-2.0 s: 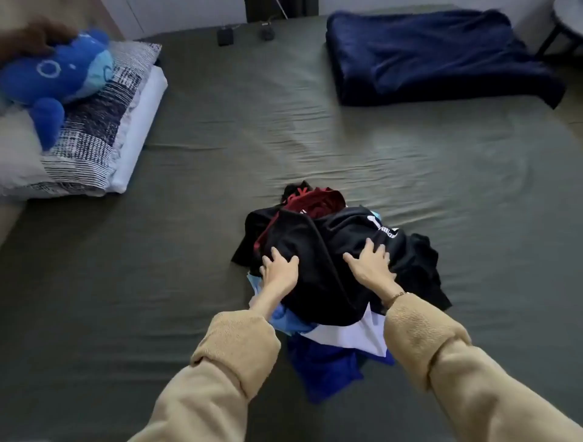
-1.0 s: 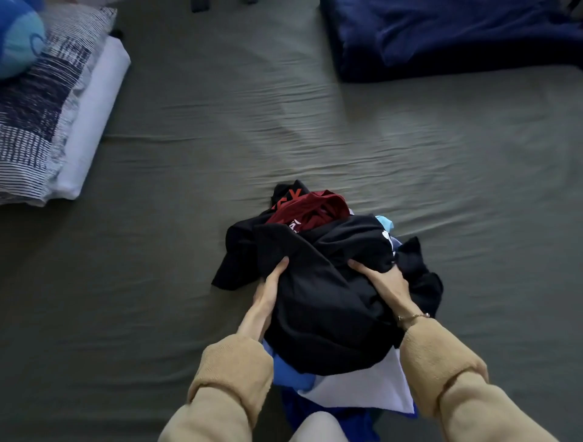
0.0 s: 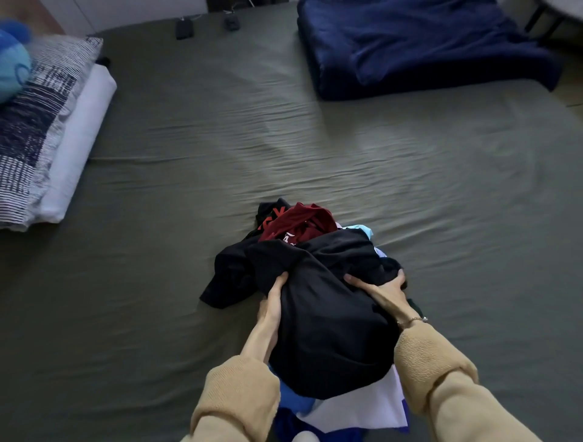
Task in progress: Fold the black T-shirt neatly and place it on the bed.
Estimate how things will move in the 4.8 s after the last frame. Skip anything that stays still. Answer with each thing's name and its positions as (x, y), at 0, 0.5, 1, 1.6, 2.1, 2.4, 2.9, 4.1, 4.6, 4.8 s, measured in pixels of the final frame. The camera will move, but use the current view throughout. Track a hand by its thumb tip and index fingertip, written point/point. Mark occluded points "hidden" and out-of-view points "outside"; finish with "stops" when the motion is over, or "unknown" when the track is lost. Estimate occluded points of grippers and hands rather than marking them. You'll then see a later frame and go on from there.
black T-shirt with white logo: (332, 314) (357, 311) (537, 264) outside (549, 288) (582, 285) outside (211, 312) (224, 303) (230, 303)
pile of red, blue and black clothes: (323, 317) (339, 310) (467, 270) (524, 302) (491, 301) (485, 288) stops
left hand: (289, 268)/(288, 286) (318, 245)/(308, 266) (505, 178)/(452, 212) outside/(525, 246) (498, 226)/(450, 221) (541, 247)/(579, 214) (527, 194)/(523, 193) (112, 356)/(123, 359) (205, 326)/(202, 311) (217, 312)/(218, 304)
right hand: (344, 276)/(392, 267) (386, 265)/(382, 274) outside/(554, 225) outside outside outside (546, 252)/(548, 237) (262, 344)/(259, 342) (292, 301)/(291, 302) (292, 297)/(312, 302)

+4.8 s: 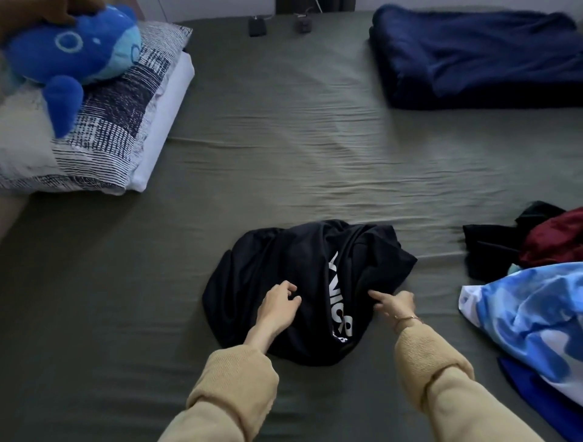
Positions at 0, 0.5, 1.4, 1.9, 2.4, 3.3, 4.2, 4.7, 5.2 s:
black T-shirt with white logo: (305, 287) (328, 279) (345, 285) (380, 161) (303, 245) (295, 234) (284, 218) (288, 248) (283, 281)
left hand: (298, 293)/(295, 285) (335, 324)/(334, 312) (390, 222)/(398, 225) (291, 73)/(299, 63) (215, 293)/(212, 295) (312, 288)/(298, 264) (270, 175)/(254, 166) (190, 247)/(208, 245) (180, 311)/(197, 304)
right hand: (364, 290)/(380, 299) (473, 260)/(460, 251) (388, 296)/(389, 270) (457, 94)/(486, 67) (307, 293)/(293, 280) (322, 243)/(323, 239) (344, 182)/(353, 180) (357, 294)/(355, 286) (330, 323)/(344, 290)

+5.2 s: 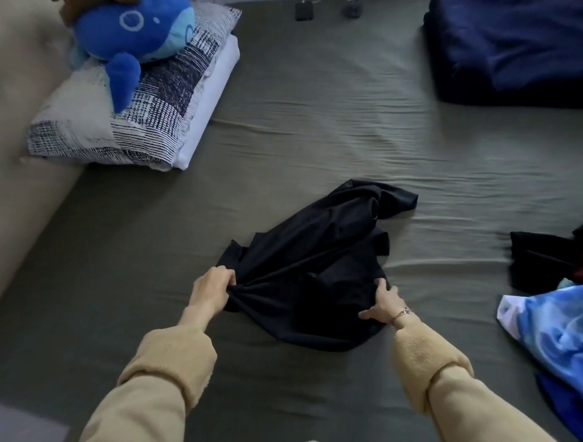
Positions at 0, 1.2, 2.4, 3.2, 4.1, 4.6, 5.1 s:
black T-shirt with white logo: (314, 269) (330, 245) (342, 250) outside (361, 233) (356, 277) (356, 290)
left hand: (215, 285)/(231, 281) (249, 260)/(247, 262) (238, 219)/(238, 217) outside (279, 291)/(279, 297) (273, 364)/(275, 344) (277, 338)/(276, 331)
right hand: (358, 316)/(374, 285) (425, 240)/(421, 264) (454, 227)/(448, 231) outside (484, 312)/(486, 302) (492, 370)/(492, 361) (474, 357)/(476, 348)

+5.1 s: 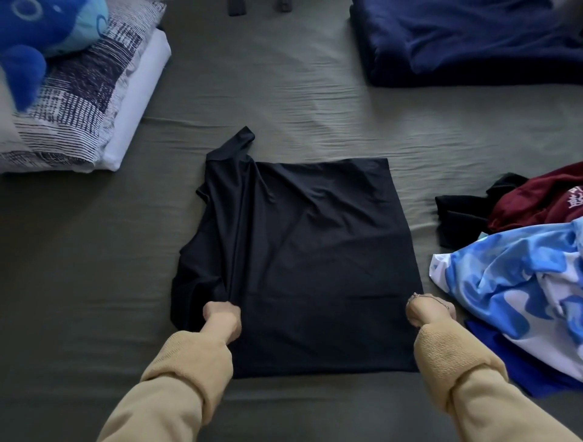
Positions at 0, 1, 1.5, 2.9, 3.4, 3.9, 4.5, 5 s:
black T-shirt with white logo: (301, 269) (307, 233) (316, 226) (300, 223) (273, 215) (252, 201) (246, 206) (251, 207)
left hand: (224, 328)/(225, 322) (263, 169)/(269, 160) (263, 159)/(262, 160) (237, 168)/(236, 153) (213, 170)/(206, 179) (187, 163)/(190, 168) (183, 166)/(194, 176) (184, 173)/(193, 178)
right hand: (411, 314)/(414, 306) (370, 166)/(363, 157) (371, 153)/(377, 154) (362, 156)/(357, 152) (245, 153)/(253, 162) (218, 139)/(223, 131) (208, 147)/(214, 143) (217, 136)/(230, 144)

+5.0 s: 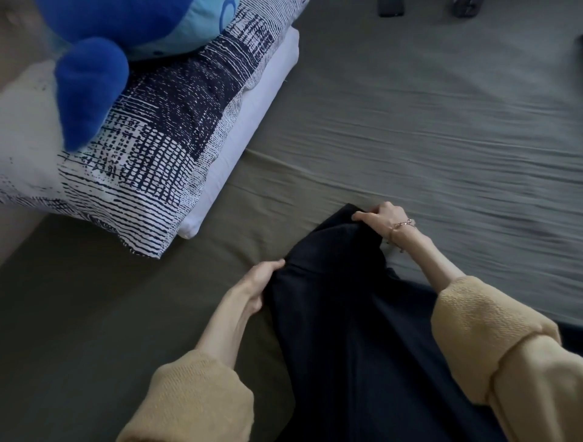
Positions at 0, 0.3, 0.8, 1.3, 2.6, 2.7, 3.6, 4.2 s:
black T-shirt with white logo: (387, 360) (384, 356) (383, 359) (385, 363) (444, 419) (448, 429) outside (361, 436)
left hand: (285, 260)/(297, 267) (293, 275)/(296, 275) (278, 265)/(275, 257) (272, 267)/(271, 259) (264, 413)/(255, 411) outside/(265, 434) outside outside
right hand: (350, 211)/(365, 223) (327, 218)/(347, 209) (342, 215)/(347, 201) (348, 220)/(374, 226) (280, 350)/(254, 333) (293, 347)/(265, 336) (249, 368)/(233, 318) (246, 345)/(239, 315)

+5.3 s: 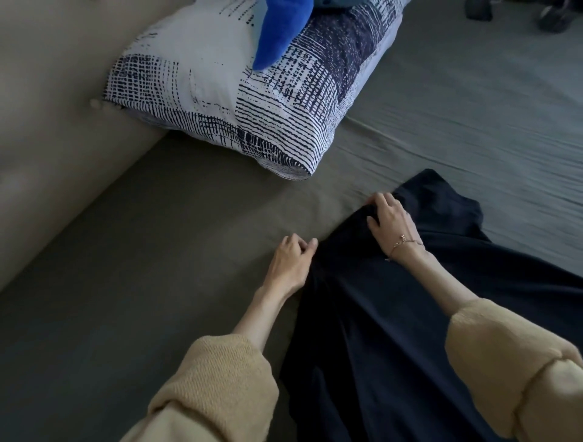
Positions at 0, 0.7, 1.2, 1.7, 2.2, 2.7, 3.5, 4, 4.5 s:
black T-shirt with white logo: (419, 328) outside outside outside outside outside outside outside outside
left hand: (311, 238)/(305, 248) (300, 407)/(292, 418) (290, 439)/outside outside outside outside outside outside outside
right hand: (372, 216)/(371, 203) outside outside outside outside outside outside outside outside

